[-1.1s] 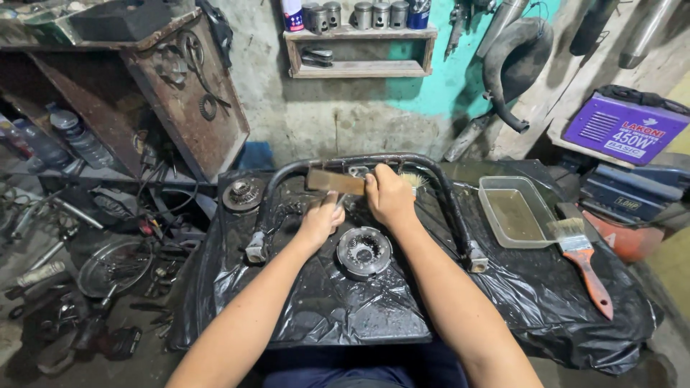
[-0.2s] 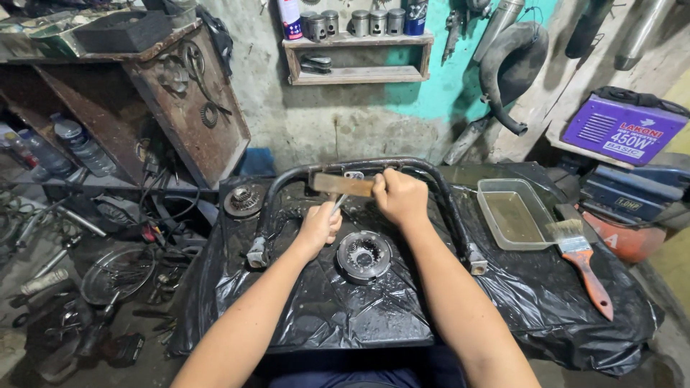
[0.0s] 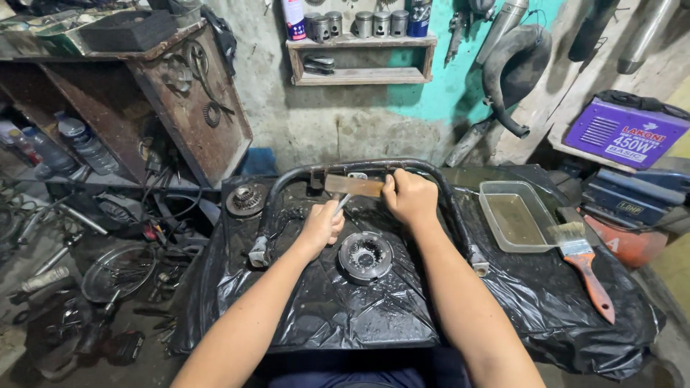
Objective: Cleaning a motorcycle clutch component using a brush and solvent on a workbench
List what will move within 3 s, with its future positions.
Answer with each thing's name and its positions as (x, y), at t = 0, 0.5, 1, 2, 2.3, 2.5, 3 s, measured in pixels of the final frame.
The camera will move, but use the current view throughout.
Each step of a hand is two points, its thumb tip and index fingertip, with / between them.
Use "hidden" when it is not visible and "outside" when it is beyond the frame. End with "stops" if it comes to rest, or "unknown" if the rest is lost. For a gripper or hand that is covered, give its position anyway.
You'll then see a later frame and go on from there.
flat brown rectangular bar tool: (356, 186) (353, 186) (353, 184) (351, 181) (335, 190) (343, 189) (343, 183)
right hand: (388, 177)/(398, 186) (385, 178)/(395, 186) (384, 177)/(399, 184) (384, 176)/(393, 186) (366, 182)/(381, 190) (374, 181)/(388, 188) (352, 192)/(386, 191)

